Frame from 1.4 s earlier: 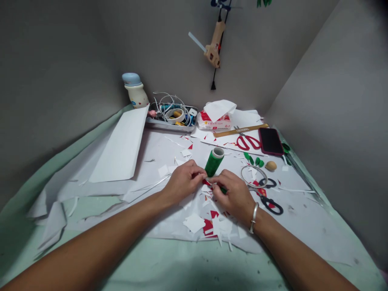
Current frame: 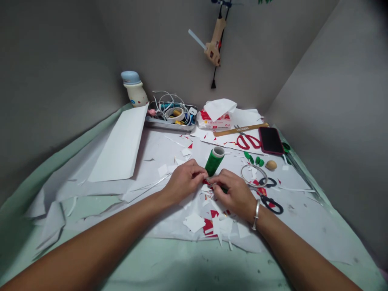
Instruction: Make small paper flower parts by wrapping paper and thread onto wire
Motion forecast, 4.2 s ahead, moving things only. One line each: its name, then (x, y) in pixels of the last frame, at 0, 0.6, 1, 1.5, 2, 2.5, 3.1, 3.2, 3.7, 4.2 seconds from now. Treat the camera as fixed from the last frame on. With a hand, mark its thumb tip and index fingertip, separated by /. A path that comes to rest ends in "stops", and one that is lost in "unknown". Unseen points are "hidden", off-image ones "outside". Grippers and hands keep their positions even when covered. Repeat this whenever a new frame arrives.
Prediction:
green thread-wrapped paper and wire piece: (217, 184) (218, 175) (217, 182) stops
right hand: (216, 186)/(208, 184) (221, 176)/(213, 173) (217, 184)/(208, 182) (218, 183)/(209, 181) (218, 181)/(209, 176) stops

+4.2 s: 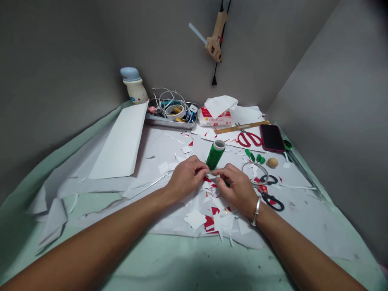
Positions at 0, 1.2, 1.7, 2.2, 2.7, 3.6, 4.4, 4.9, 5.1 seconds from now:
left hand: (207, 170)/(211, 174) (207, 171)/(212, 175) (210, 174)/(214, 178) (210, 174)/(214, 177) (207, 171)/(211, 174) (210, 176)/(216, 179) (210, 175)/(214, 179) (208, 172)/(213, 174) (214, 175)/(215, 169)

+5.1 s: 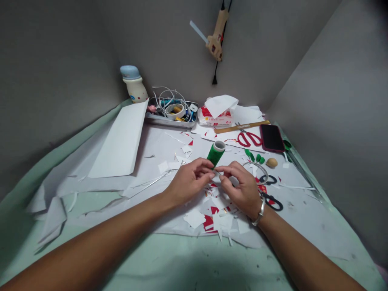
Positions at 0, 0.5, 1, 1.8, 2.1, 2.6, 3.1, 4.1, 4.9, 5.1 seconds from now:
green thread-wrapped paper and wire piece: (218, 173) (226, 180) (220, 173) (213, 194) (208, 188) (200, 181) (196, 181) (194, 179) stops
thin white tape roll: (255, 173) (255, 173) (255, 173) (255, 173) (255, 173) (255, 173) (255, 173) (253, 171) (221, 164) (238, 156)
left hand: (214, 175)/(215, 169) (219, 176)/(219, 174) (219, 171)/(221, 173) (218, 181)/(219, 181) (216, 175)/(216, 175) (210, 169)/(216, 169) (208, 165)/(210, 169) (207, 165)/(209, 168) (206, 162)/(209, 167) (203, 158)/(205, 161)
right hand: (224, 176)/(215, 171) (224, 179)/(215, 171) (221, 180)/(216, 165) (212, 175)/(205, 174) (215, 168)/(209, 169) (215, 165)/(211, 167) (267, 138)/(258, 139) (257, 175)/(258, 179) (222, 176)/(223, 178) (235, 174)/(234, 171)

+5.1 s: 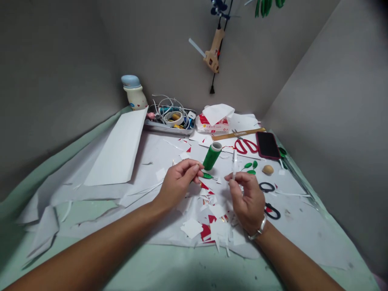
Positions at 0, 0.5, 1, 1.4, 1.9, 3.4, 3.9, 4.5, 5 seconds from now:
thin white tape roll: (235, 165) (213, 182) (209, 193) (209, 195) (207, 191) (216, 180) (215, 181) stops
small green leaf on a wire stem: (207, 175) (207, 175) (207, 175) (210, 179) (245, 154) (241, 161) stops
left hand: (201, 167)/(203, 170) (203, 170)/(206, 174) (203, 171)/(205, 178) (203, 172)/(204, 177) (201, 168)/(202, 174) (208, 178)/(211, 181) (211, 183)/(212, 187) (211, 182)/(215, 183) (210, 185)/(214, 184)
right hand: (232, 183)/(231, 180) (222, 190)/(221, 190) (222, 177)/(219, 174) (224, 183)/(219, 184) (242, 165)/(242, 170) (211, 188)/(211, 187) (214, 188)/(212, 184) (215, 184)/(212, 182) (217, 188)/(215, 186)

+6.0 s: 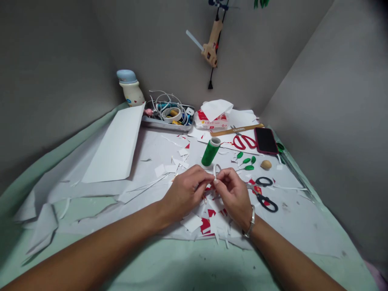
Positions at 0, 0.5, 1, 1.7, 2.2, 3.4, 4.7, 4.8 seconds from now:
right hand: (215, 181)/(217, 181) (217, 180)/(215, 182) (218, 181)/(216, 183) (216, 179)/(214, 184) (222, 180)/(222, 191) (222, 189)/(216, 195) (212, 181)/(210, 184) (212, 180)/(211, 184)

